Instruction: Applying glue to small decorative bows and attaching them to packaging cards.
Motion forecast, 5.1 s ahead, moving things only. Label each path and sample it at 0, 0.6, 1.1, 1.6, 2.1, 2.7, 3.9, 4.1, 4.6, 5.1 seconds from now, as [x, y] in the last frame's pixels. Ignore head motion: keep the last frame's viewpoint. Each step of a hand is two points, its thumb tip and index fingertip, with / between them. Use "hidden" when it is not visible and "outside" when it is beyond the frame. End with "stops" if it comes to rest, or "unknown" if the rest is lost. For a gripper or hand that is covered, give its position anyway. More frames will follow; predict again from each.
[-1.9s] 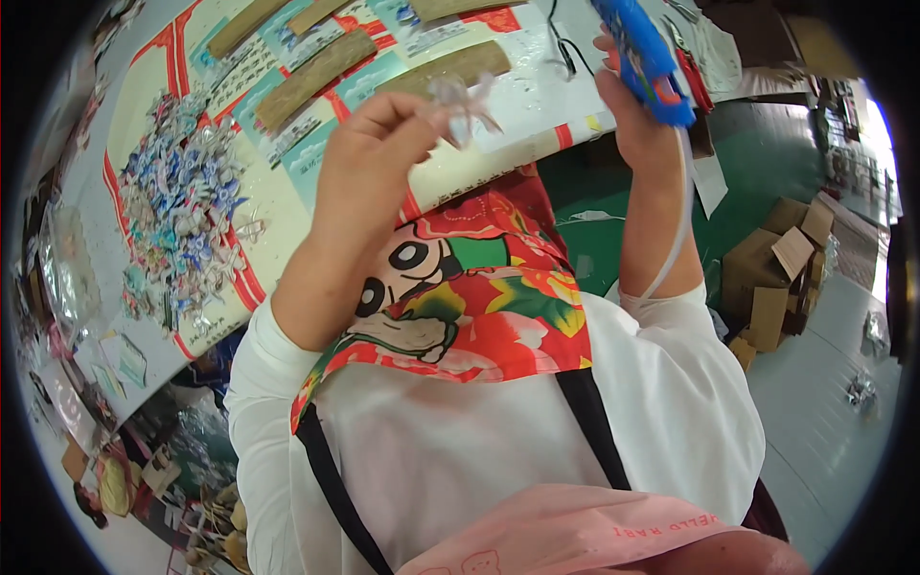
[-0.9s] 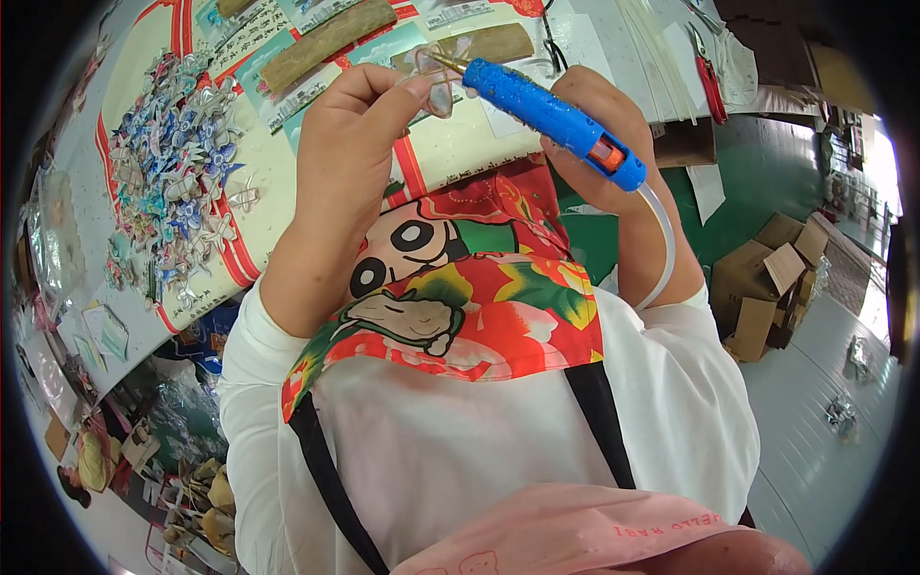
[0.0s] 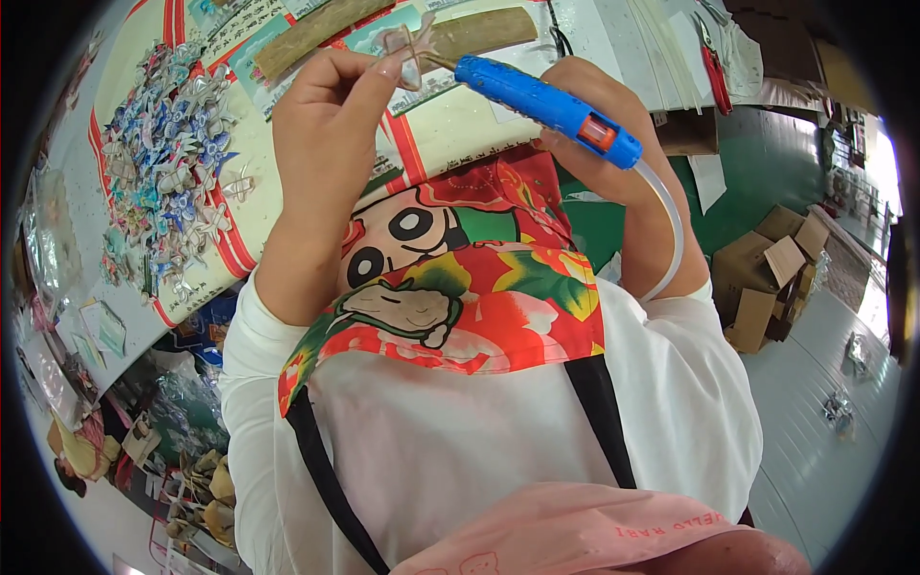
blue hot glue gun: [546, 106] [541, 117] [539, 24] [534, 34] [545, 120] [539, 116] [585, 52] [575, 53] stops
pink kite-shaped bow: [407, 53] [393, 43] [615, 207] [593, 191] [396, 35] [398, 40] [337, 47] [342, 67] [347, 100] [332, 118]
left hand: [394, 64]/[392, 78] [357, 57]/[365, 62] [583, 207]/[590, 210] [564, 186]/[575, 192] [369, 52]/[387, 57] [369, 53]/[383, 57] [311, 71]/[329, 72] [315, 89]/[329, 87] [316, 124]/[324, 104] [282, 138]/[287, 129]
right hand: [547, 134]/[543, 110] [546, 138]/[533, 107] [519, 35]/[529, 0] [515, 43]/[528, 8] [549, 143]/[531, 103] [547, 140]/[526, 108] [607, 80]/[605, 54] [601, 61]/[599, 31] [392, 102]/[386, 94] [386, 113]/[373, 111]

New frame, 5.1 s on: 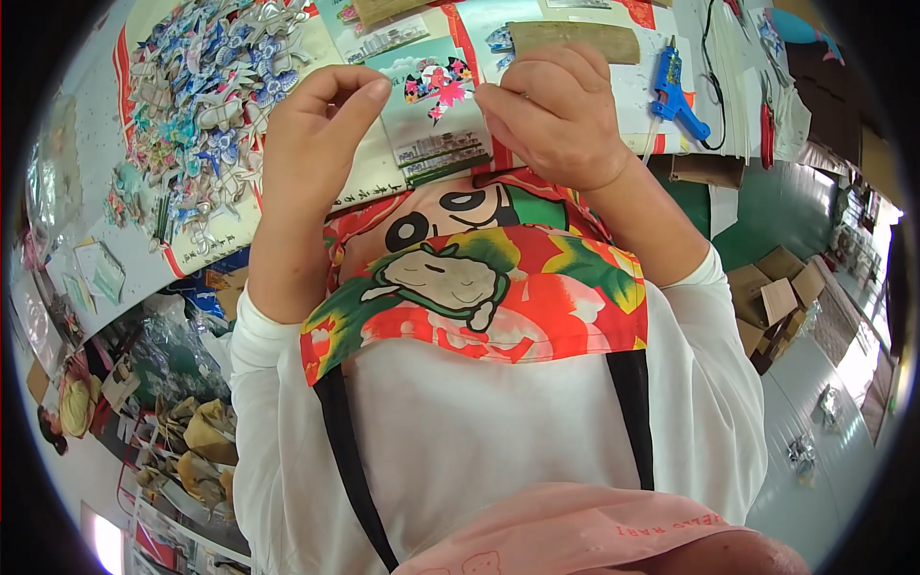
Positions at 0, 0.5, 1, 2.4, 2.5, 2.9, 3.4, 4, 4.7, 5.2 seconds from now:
pink kite-shaped bow: [438, 86] [422, 118] [429, 110] [433, 118] [433, 118] [433, 118] [430, 119] [427, 130] [409, 124] [488, 80]
teal packaging card: [431, 122] [431, 122] [431, 122] [431, 122] [431, 122] [431, 122] [431, 122] [433, 123] [420, 116] [486, 72]
short bamboo weight block: [575, 40] [575, 40] [575, 40] [575, 40] [575, 40] [575, 40] [575, 40] [577, 50] [508, 62] [527, 56]
left hand: [375, 92]/[378, 84] [389, 110]/[388, 106] [397, 105]/[394, 102] [404, 110]/[398, 100] [405, 111]/[397, 99] [395, 105]/[390, 84] [369, 95]/[371, 69] [369, 86]/[366, 76] [341, 87]/[345, 81] [420, 30]/[425, 28]
right hand: [494, 96]/[490, 93] [474, 105]/[472, 90] [457, 89]/[459, 85] [461, 98]/[462, 93] [460, 98]/[463, 93] [460, 98]/[464, 91] [459, 99]/[462, 91] [557, 71]/[558, 37] [545, 80]/[534, 47] outside

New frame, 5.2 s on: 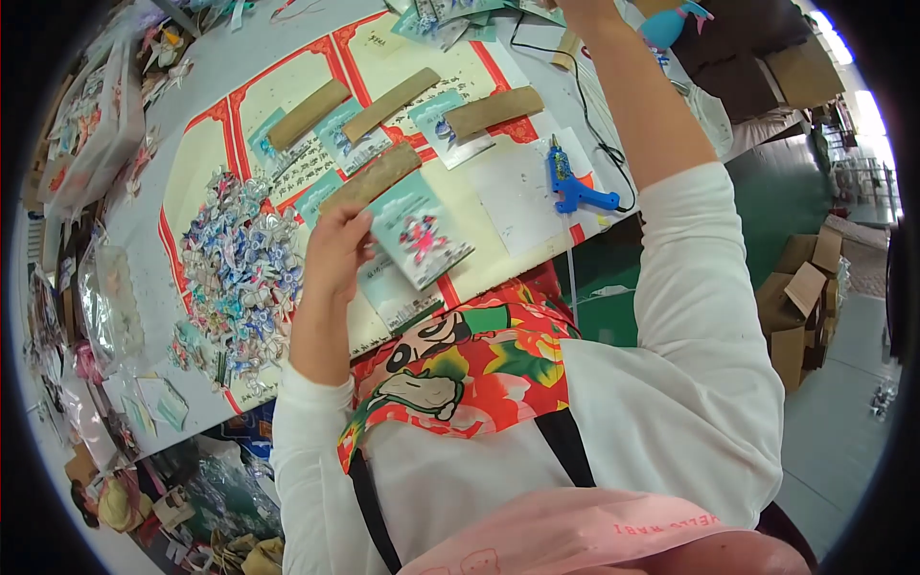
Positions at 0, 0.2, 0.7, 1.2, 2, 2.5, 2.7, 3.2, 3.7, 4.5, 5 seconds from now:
blue hot glue gun: [571, 183] [571, 183] [571, 183] [571, 183] [571, 183] [571, 183] [571, 183] [571, 183] [548, 185] [487, 297] [482, 291]
pink kite-shaped bow: [423, 237] [436, 209] [416, 213] stops
blue kite-shaped bow: hidden hidden hidden hidden hidden hidden hidden hidden [311, 305] [438, 283] [437, 283]
teal packaging card: [418, 231] [432, 204] [428, 211] stops
short bamboo weight block: [447, 205] [451, 201] [462, 192] stops
left hand: [363, 217]/[367, 214] [387, 186]/[390, 186] [386, 216]/[382, 201] [323, 275]/[321, 262] [290, 335]/[276, 326] [257, 302]/[240, 293] [253, 290]/[234, 286] [291, 275]/[274, 272] [311, 324]/[311, 311] [415, 306]/[425, 291] [410, 300]/[423, 288]
right hand: [510, 100]/[498, 70] [495, 111]/[487, 96] [498, 186]/[467, 164] [497, 185]/[462, 160] [597, 182]/[600, 168] [591, 171]/[598, 158] [599, 177]/[606, 164] [600, 188]/[606, 171] [591, 195]/[588, 162] [521, 308]/[513, 283] [517, 290]/[510, 275]

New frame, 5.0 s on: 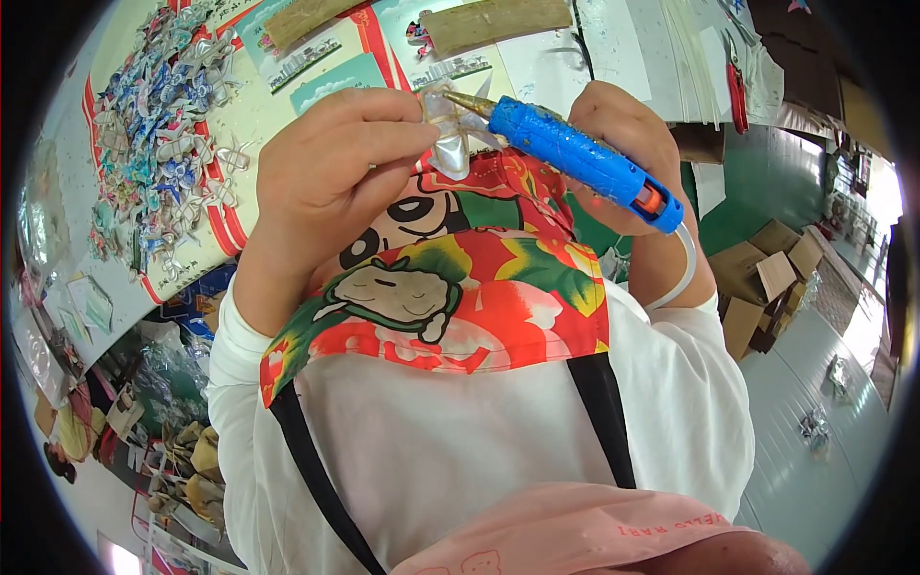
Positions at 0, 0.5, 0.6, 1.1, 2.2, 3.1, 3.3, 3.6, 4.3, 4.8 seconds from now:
blue hot glue gun: [584, 160] [580, 161] [577, 161] [563, 175] [553, 188] [608, 66] [600, 57] stops
blue kite-shaped bow: [451, 131] [449, 132] [449, 132] [403, 102] [402, 103] [337, 89] [344, 102] [371, 122] [386, 123] [380, 125]
right hand: [563, 172]/[566, 147] [557, 183]/[566, 148] [560, 182]/[566, 148] [568, 186]/[557, 161] [564, 194]/[563, 167] [633, 94]/[632, 61] [639, 78]/[636, 41] [422, 89]/[404, 64] [414, 99]/[411, 95] [406, 101]/[406, 94]

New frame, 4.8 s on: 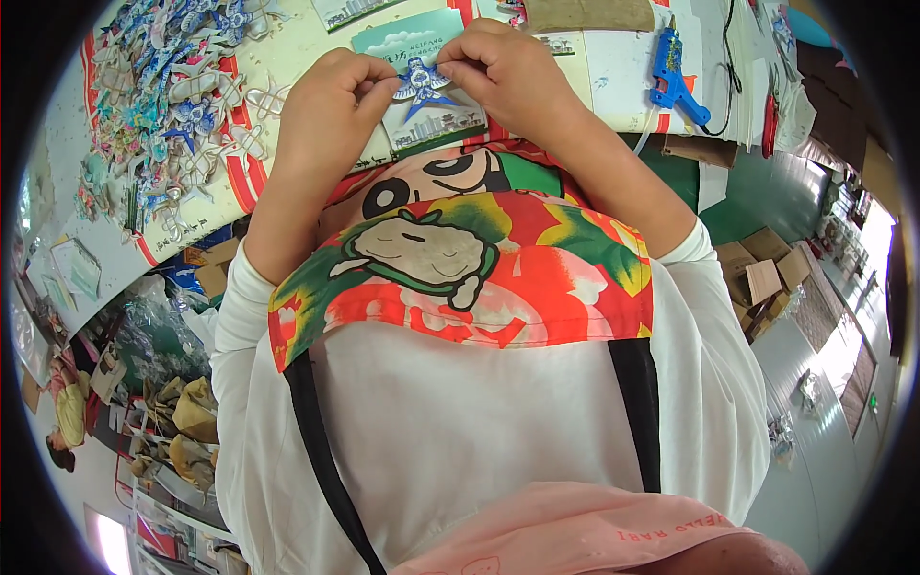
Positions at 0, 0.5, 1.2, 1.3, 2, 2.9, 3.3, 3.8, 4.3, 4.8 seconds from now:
blue kite-shaped bow: [420, 85] [423, 84] [425, 81] [422, 81] [375, 87] [330, 112] [323, 109] [357, 43] [369, 20] outside
teal packaging card: [421, 82] [421, 82] [421, 82] [421, 82] [376, 76] [332, 95] [328, 90] [352, 27] [366, 8] outside
teal card with pastel bow: [355, 11] [355, 11] [355, 11] [355, 11] [355, 11] outside outside hidden hidden hidden
left hand: [386, 86]/[385, 79] [390, 85]/[386, 77] [366, 67]/[354, 40] [351, 61]/[341, 38] [322, 57]/[322, 50] [288, 69]/[287, 55] [289, 64]/[290, 50] [271, 28]/[273, 15] [285, 8]/[288, 0] outside
right hand: [451, 64]/[451, 57] [452, 65]/[453, 58] [452, 66]/[454, 57] [451, 65]/[453, 58] outside outside [388, 0]/outside unknown

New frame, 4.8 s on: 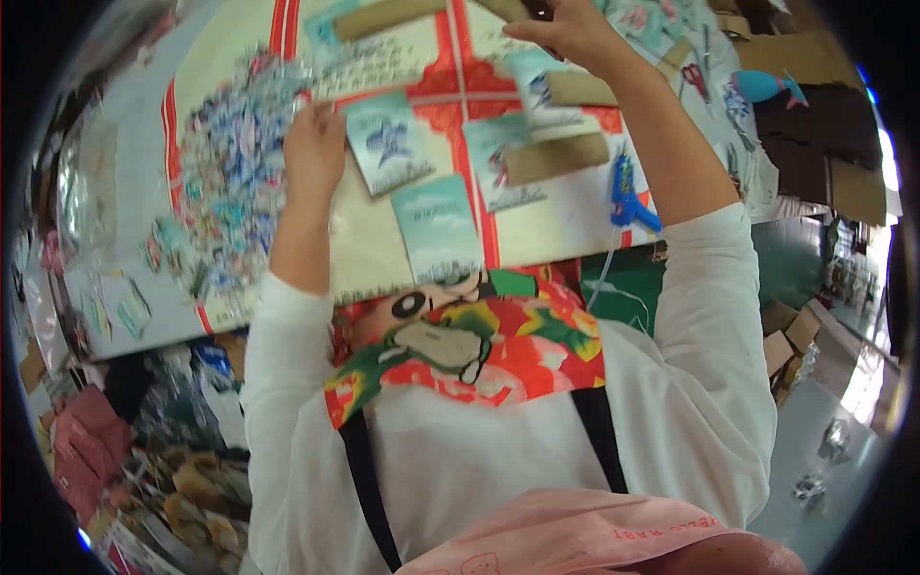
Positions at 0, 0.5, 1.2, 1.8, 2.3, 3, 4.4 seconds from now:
blue hot glue gun: [628, 197] [628, 197] [628, 197] [628, 197] [628, 197] [628, 197] [680, 251]
blue kite-shaped bow: [387, 141] [359, 140] stops
white kite-shaped bow: hidden hidden hidden hidden hidden [212, 158] [496, 275]
long bamboo weight block: [510, 7] [426, 122] [412, 114] [410, 117] stops
left hand: [335, 118]/[330, 106] [393, 195]/[386, 168] [393, 205]/[382, 171] [213, 151]/[206, 138] [240, 125]/[223, 119] [232, 148]/[227, 141] [471, 279]/[480, 280]
right hand: [515, 29]/[513, 18] [458, 126]/[439, 101] [459, 125]/[453, 108] [438, 116]/[409, 84] [447, 407]/[420, 419] [601, 412]/[580, 417] [641, 268]/[646, 236]

